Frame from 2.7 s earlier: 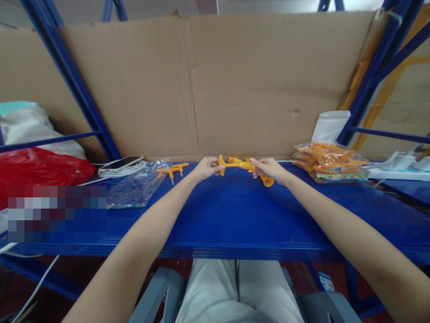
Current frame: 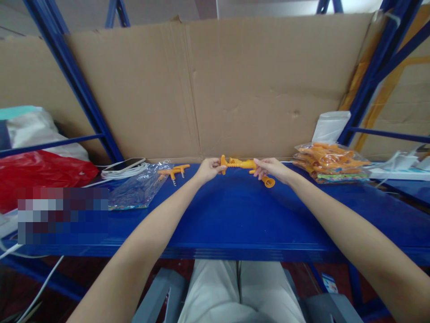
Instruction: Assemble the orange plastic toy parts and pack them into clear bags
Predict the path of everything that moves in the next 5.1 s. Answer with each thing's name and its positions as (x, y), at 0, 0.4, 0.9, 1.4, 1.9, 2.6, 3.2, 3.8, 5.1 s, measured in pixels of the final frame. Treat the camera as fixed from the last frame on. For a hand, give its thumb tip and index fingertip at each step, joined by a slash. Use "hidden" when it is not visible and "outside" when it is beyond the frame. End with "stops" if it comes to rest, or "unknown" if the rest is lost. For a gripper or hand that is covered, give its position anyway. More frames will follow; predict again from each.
orange corkscrew with sleeve: (239, 165) (239, 164) (239, 166) (239, 167) (239, 164) (238, 164) (238, 165) (238, 166) (231, 172)
right hand: (252, 160)/(255, 170) (252, 165)/(250, 162) (251, 164)/(251, 170) (251, 161)/(253, 173) (254, 154)/(251, 166) (250, 162)/(250, 165) (250, 160)/(252, 172) (250, 163)/(251, 168) (265, 166)/(264, 170)

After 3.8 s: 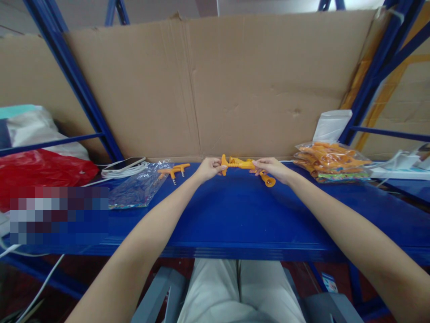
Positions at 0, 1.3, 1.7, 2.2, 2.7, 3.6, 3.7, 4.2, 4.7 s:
orange corkscrew with sleeve: (239, 165) (231, 171) (243, 176) (244, 177) (248, 176) stops
orange T-handle corkscrew: (182, 168) (182, 168) (182, 168) (182, 168) (182, 168) (201, 167) (203, 167) (209, 169) (213, 168)
left hand: (228, 167)/(226, 166) (222, 160)/(224, 162) (236, 165)/(237, 169) (242, 169)/(238, 170) (247, 165)/(242, 165) unknown
right hand: (251, 162)/(251, 167) (265, 165)/(264, 170) (264, 168)/(263, 171) (261, 174)/(262, 174) (265, 172)/(265, 174) (267, 167)/(266, 167) (268, 167)/(266, 167) (268, 167)/(267, 167) (260, 163)/(260, 159)

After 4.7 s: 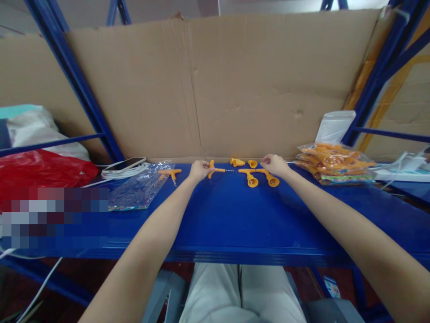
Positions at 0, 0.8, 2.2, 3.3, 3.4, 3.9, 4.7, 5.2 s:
orange T-handle corkscrew: (215, 170) (215, 169) (217, 167) (227, 167) stops
left hand: (214, 169)/(211, 167) (215, 169)/(212, 167) (216, 169)/(216, 166) (227, 169)/(226, 166) stops
right hand: (262, 164)/(262, 161) (249, 166)/(251, 164) (260, 166)/(257, 159) (253, 169)/(250, 162) (253, 169)/(250, 162) (254, 156)/(256, 172) (253, 161)/(255, 165) (252, 165)/(256, 163)

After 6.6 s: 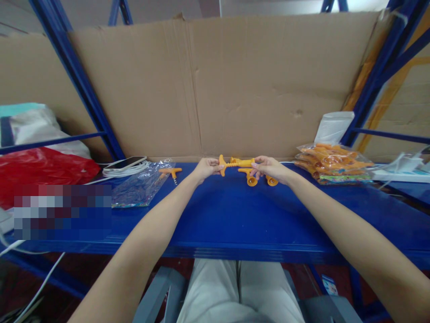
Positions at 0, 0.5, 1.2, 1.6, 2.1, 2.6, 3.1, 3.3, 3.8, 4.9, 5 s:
right hand: (249, 163)/(251, 163) (251, 157)/(255, 171) (249, 169)/(251, 171) (247, 170)/(250, 167) (248, 167)/(246, 161) (248, 169)/(247, 165) (252, 164)/(255, 169) (253, 162)/(256, 168) (250, 165)/(252, 157) (249, 169)/(250, 162) (249, 169)/(250, 162)

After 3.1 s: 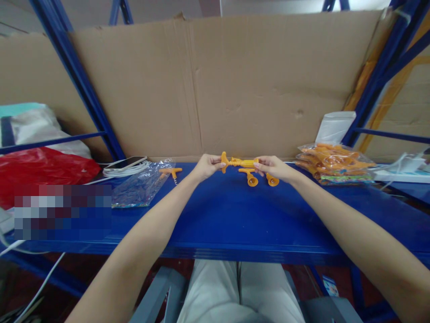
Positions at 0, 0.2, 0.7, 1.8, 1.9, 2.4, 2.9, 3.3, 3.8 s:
left hand: (226, 166)/(229, 163) (227, 165)/(230, 162) (229, 166)/(229, 167) (234, 168)/(229, 166) (235, 168)/(229, 166) (235, 168)/(229, 166) (232, 170)/(229, 169) (237, 169)/(235, 168) (237, 168)/(235, 165)
right hand: (253, 165)/(256, 170) (254, 162)/(257, 169) (250, 165)/(253, 158) (249, 169)/(251, 162) (249, 169)/(250, 163) (249, 169)/(251, 164) (250, 167)/(253, 164) (260, 155)/(259, 163) (261, 156)/(263, 165)

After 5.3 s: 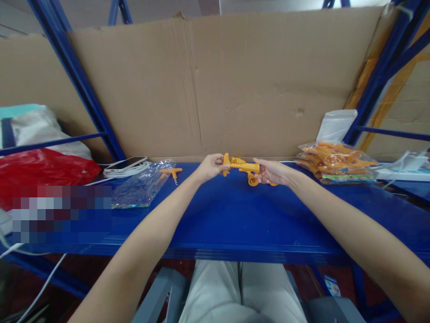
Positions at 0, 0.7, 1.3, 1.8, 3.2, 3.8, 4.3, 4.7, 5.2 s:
orange bell-shaped sleeve: (251, 168) (249, 165) (242, 168) (233, 178) stops
orange T-handle corkscrew: (174, 173) (174, 173) (174, 173) (174, 173) hidden (185, 168) (198, 169) (212, 169) (219, 169)
orange T-handle corkscrew: (165, 173) (165, 173) (165, 173) (165, 173) (165, 173) (165, 171) (183, 172) (199, 172) (204, 171)
left hand: (231, 167)/(229, 162) (231, 166)/(228, 164) (223, 166)/(222, 166) (224, 166)/(227, 167) (191, 171)/(190, 169) (186, 168)/(180, 164) unknown
right hand: (254, 159)/(253, 172) (252, 162)/(252, 167) (261, 158)/(258, 163) (268, 164)/(265, 166) (270, 170)/(270, 172) stops

